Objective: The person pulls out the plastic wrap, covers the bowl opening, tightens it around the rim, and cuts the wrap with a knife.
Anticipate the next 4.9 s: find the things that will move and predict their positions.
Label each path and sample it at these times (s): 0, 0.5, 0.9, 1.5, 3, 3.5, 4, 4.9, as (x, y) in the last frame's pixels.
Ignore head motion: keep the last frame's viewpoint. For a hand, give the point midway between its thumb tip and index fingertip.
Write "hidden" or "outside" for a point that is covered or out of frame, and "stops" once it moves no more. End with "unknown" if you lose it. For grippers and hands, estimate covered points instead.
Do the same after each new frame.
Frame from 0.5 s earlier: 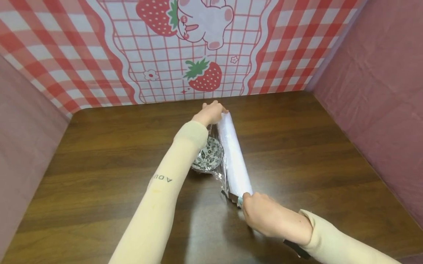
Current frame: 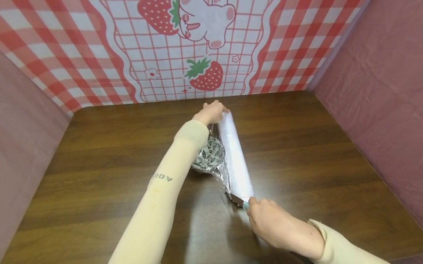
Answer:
folding knife with mint-green handle: (246, 206) (253, 218) (260, 215) (269, 201) (267, 159) (272, 155) (273, 161) (272, 164)
left hand: (228, 114) (227, 114) (227, 114) (228, 109) (213, 114) (212, 116) (217, 119) (221, 124)
right hand: (254, 212) (262, 224) (269, 222) (279, 209) (271, 163) (278, 158) (280, 164) (279, 166)

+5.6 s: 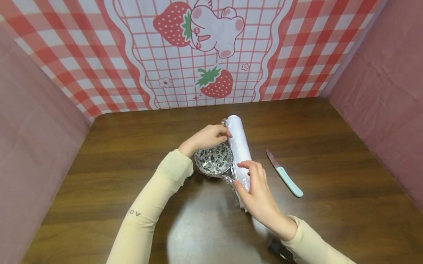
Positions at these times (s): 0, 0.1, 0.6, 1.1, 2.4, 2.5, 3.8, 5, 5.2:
black-and-white floral bowl: (213, 159) (213, 159) (213, 160) (212, 160) (203, 161) (203, 161) (202, 167) (199, 167) (199, 167)
left hand: (233, 137) (232, 138) (231, 142) (227, 142) (208, 140) (207, 140) (196, 150) (191, 154) (190, 154)
right hand: (240, 174) (241, 175) (227, 179) (222, 179) (219, 168) (218, 168) (222, 162) stops

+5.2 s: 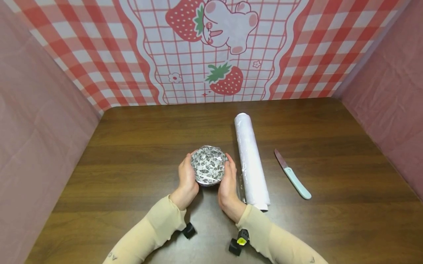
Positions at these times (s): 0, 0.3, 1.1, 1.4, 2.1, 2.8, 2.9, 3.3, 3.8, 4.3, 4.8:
folding knife with mint-green handle: (291, 175) (291, 175) (291, 175) (291, 175) (291, 175) (291, 175) (291, 175) (291, 174) (291, 173) (288, 166) (268, 148)
left hand: (198, 151) (197, 151) (195, 149) (195, 144) (212, 142) (231, 148) (235, 149) (248, 154) unknown
right hand: (231, 158) (232, 159) (234, 158) (236, 155) (261, 146) (283, 154) (285, 157) (290, 171) (292, 176) (291, 167) (272, 149)

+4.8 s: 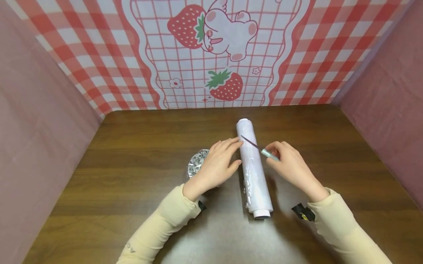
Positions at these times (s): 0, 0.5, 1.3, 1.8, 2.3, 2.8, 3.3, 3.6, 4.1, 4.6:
folding knife with mint-green handle: (266, 153) (241, 151) (232, 150) (231, 149) (230, 148) (229, 144) (229, 143) (229, 142) (230, 135) (230, 134)
left hand: (245, 151) (231, 147) (229, 148) (226, 149) (224, 147) (221, 144) (220, 143) (220, 143) (220, 137) (221, 136)
right hand: (271, 154) (247, 152) (238, 149) (237, 148) (244, 148) (242, 144) (242, 141) (241, 141) (239, 136) (238, 136)

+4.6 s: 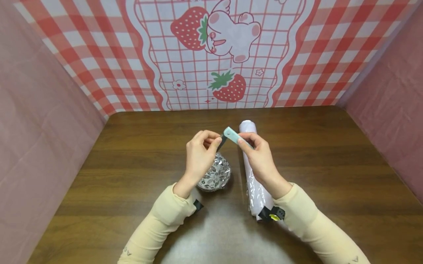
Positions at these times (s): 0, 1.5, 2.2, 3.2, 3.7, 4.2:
folding knife with mint-green handle: (233, 136) (231, 146) (231, 146) (252, 136) (276, 147) (284, 163)
left hand: (224, 138) (229, 138) (231, 140) (224, 144) (209, 146) (207, 149)
right hand: (241, 138) (236, 142) (236, 142) (257, 134) (281, 143) (288, 160)

